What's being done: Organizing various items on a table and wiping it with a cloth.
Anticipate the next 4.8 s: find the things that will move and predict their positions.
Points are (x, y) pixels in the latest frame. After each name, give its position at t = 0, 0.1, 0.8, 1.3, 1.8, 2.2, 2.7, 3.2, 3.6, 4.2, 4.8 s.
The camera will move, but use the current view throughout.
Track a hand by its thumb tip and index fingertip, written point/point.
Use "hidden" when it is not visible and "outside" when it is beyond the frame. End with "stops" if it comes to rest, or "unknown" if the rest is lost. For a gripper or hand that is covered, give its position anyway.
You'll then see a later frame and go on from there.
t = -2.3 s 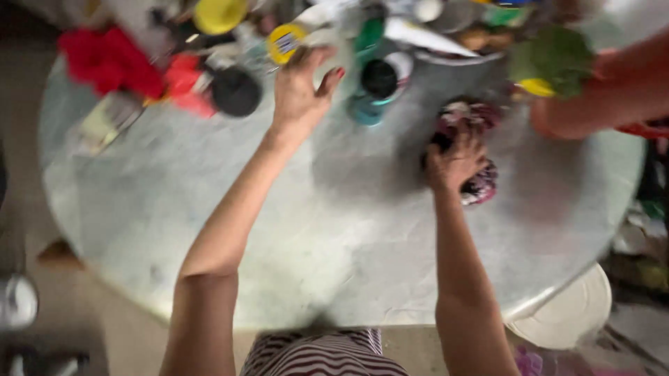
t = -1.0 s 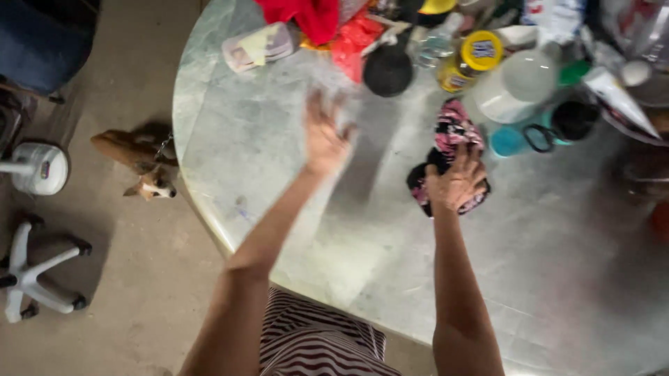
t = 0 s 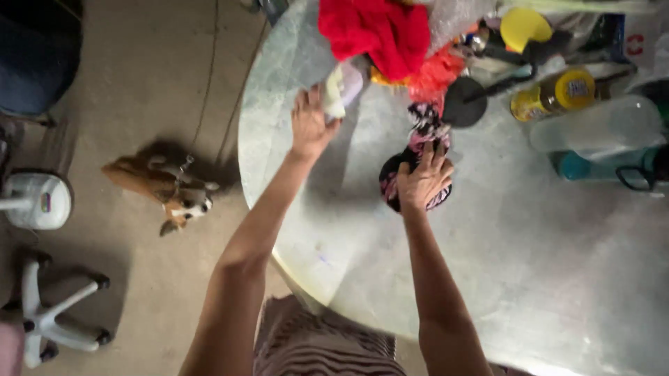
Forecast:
black and pink floral cloth: (420, 162) (415, 156) (334, 103) (316, 183) (399, 132) (387, 130) (313, 217) (278, 228) (310, 207) (464, 320) outside
clear rectangular plastic container: (340, 90) (335, 94) (254, 102) (308, 70) (321, 90) stops
left hand: (336, 118)/(317, 82) (332, 122)/(311, 87) (255, 124)/(230, 101) (307, 101)/(284, 61) (378, 134)/(372, 100) (380, 146)/(384, 126) (301, 245)/(304, 224) (276, 245)/(269, 230) (307, 224)/(305, 202) (445, 325)/(453, 309) outside
right hand: (404, 162)/(427, 137) (396, 158)/(420, 132) (331, 105)/(332, 72) (308, 198)/(296, 184) (374, 152)/(372, 127) (385, 155)/(393, 125) (308, 248)/(309, 218) (277, 250)/(281, 219) (299, 253)/(306, 222) (443, 360)/(466, 344) outside

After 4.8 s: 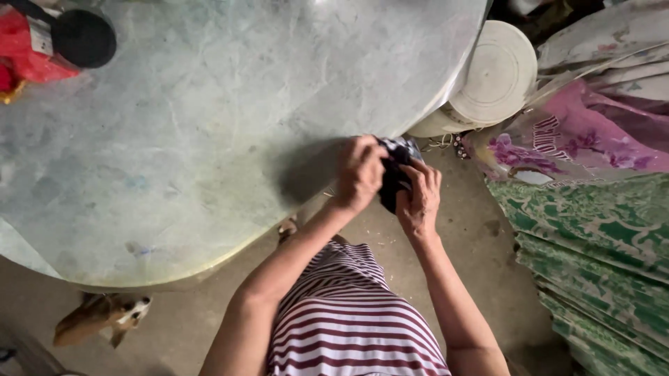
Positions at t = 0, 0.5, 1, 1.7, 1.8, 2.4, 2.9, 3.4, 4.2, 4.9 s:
black and pink floral cloth: (395, 170) (221, 195) (232, 187) (260, 128) (278, 105) outside (442, 53) (381, 160) (395, 78) (395, 74)
left hand: (376, 159)/(380, 155) (210, 196)/(187, 181) (234, 184)/(208, 163) (263, 111)/(241, 93) (283, 87)/(263, 67) outside (463, 58)/(476, 28) (394, 158)/(406, 149) (381, 93)/(377, 77) (391, 66)/(401, 25)
right hand: (403, 191)/(402, 167) (239, 245)/(224, 198) (236, 225)/(237, 182) (270, 141)/(267, 110) (290, 121)/(288, 87) (449, 13)/outside (435, 96)/(457, 69) (377, 181)/(384, 169) (399, 124)/(415, 83) (399, 90)/(419, 62)

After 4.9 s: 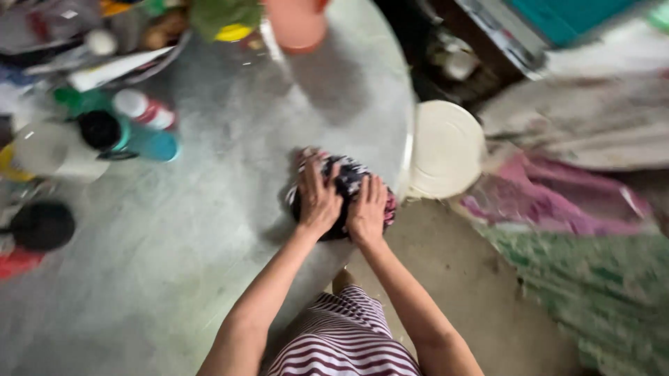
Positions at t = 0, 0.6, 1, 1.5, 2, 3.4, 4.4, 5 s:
black and pink floral cloth: (343, 194) (281, 121) (229, 177) (169, 311) (127, 331) (79, 363) (303, 253) (228, 340)
left hand: (337, 190)/(335, 161) (269, 118)/(258, 91) (221, 189)/(202, 175) (172, 334)/(148, 331) (115, 345)/(81, 339) outside (322, 249)/(311, 226) (220, 349)/(208, 339)
right hand: (352, 201)/(364, 176) (290, 119)/(291, 95) (232, 183)/(224, 161) (178, 322)/(166, 313) (149, 317)/(146, 300) (131, 366)/(111, 361) (307, 291)/(303, 266) (234, 368)/(220, 355)

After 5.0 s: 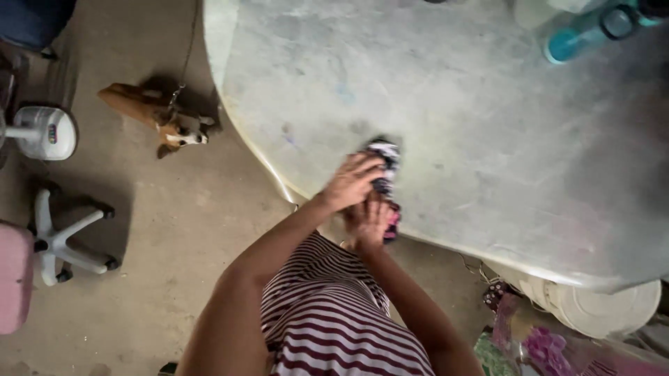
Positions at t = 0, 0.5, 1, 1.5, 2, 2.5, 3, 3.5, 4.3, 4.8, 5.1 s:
black and pink floral cloth: (382, 190) (246, 130) (308, 75) (439, 101) (447, 91) (446, 91) (483, 58) (482, 56) (483, 55) (475, 63) (456, 98)
black phone stand with round base: outside outside outside outside outside (394, 46) (422, 71) stops
red plastic bag: outside outside outside outside outside outside outside outside (359, 71) (365, 73) (369, 84)
white printed paper slip: hidden hidden hidden hidden outside outside outside outside (387, 21) (379, 18) (379, 33)
left hand: (368, 187)/(381, 173) (225, 126)/(228, 110) (316, 65)/(300, 33) (445, 93)/(452, 54) outside (404, 41)/(397, 35) (425, 63)/(422, 35) outside (353, 39)/(356, 38) (352, 45)/(354, 43) (352, 59)/(354, 54)
right hand: (351, 206)/(363, 190) (242, 167)/(236, 149) (308, 113)/(307, 91) (422, 128)/(434, 104) (436, 125)/(447, 101) (436, 121)/(449, 98) (475, 70)/(496, 51) (478, 67)/(498, 49) (475, 70)/(496, 50) (459, 85)/(478, 68) (433, 121)/(449, 108)

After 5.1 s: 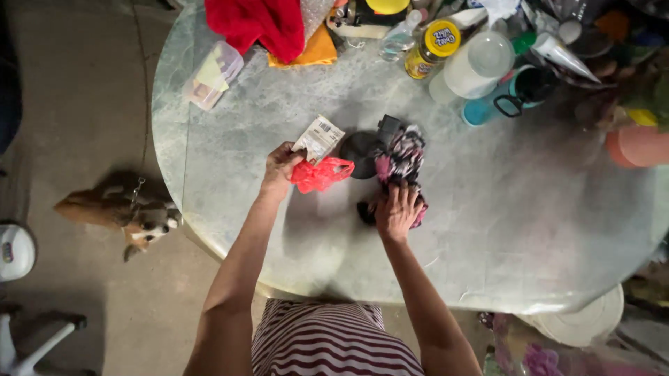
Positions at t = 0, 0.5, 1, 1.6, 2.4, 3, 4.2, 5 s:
black and pink floral cloth: (399, 172) (378, 189) (371, 119) (423, 126) (214, 204) (383, 272) (547, 187) (490, 232)
black phone stand with round base: (364, 153) (366, 146) (339, 72) (333, 82) stops
red plastic bag: (321, 173) (339, 160) (333, 111) (332, 112) (245, 148) (385, 227) (525, 208) (546, 299)
white printed paper slip: (318, 139) (333, 128) (320, 75) (318, 80) (215, 119) (399, 201) (553, 186) (585, 271)
left hand: (300, 156)/(301, 152) (314, 139)/(313, 137) (314, 98)/(312, 93) (309, 103)/(307, 98) (215, 142)/(213, 138) (373, 205)/(372, 202) (509, 191)/(507, 186) (538, 263)/(538, 263)
right hand: (385, 195)/(396, 182) (356, 199)/(371, 181) (351, 135)/(358, 108) (418, 139)/(422, 122) (218, 232)/(214, 212) (374, 275)/(378, 258) (527, 193)/(541, 182) (560, 317)/(564, 312)

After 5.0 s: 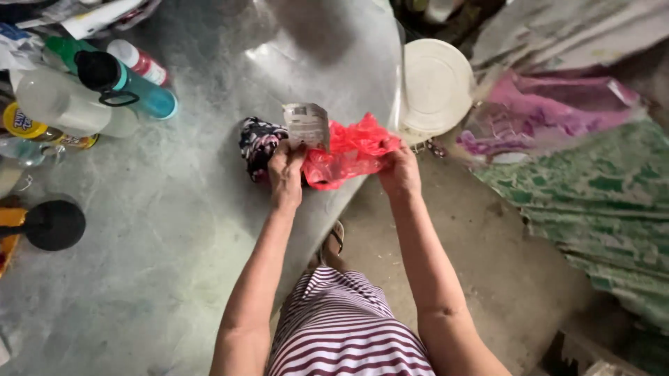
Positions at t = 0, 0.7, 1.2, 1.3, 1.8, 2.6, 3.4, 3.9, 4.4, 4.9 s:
red plastic bag: (350, 153) (380, 203) (461, 182) (477, 167) (548, 107) (525, 92) (399, 101) (241, 109) (168, 120) (155, 126)
white printed paper slip: (306, 125) (399, 162) (494, 148) (530, 134) (620, 81) hidden hidden hidden hidden hidden
left hand: (302, 148)/(306, 145) (376, 178)/(378, 181) (463, 158)/(462, 154) (476, 147)/(473, 142) (534, 110)/(536, 93) (509, 100)/(513, 83) (365, 108)/(360, 102) (213, 132)/(195, 125) (167, 126)/(157, 116) (123, 141)/(88, 133)
right hand: (384, 142)/(384, 135) (412, 182)/(427, 170) (495, 161)/(496, 150) (527, 149)/(531, 137) (611, 99)/(621, 76) (553, 101)/(573, 78) (426, 77)/(424, 77) (264, 83)/(256, 80) (172, 107)/(168, 101) (162, 116)/(159, 112)

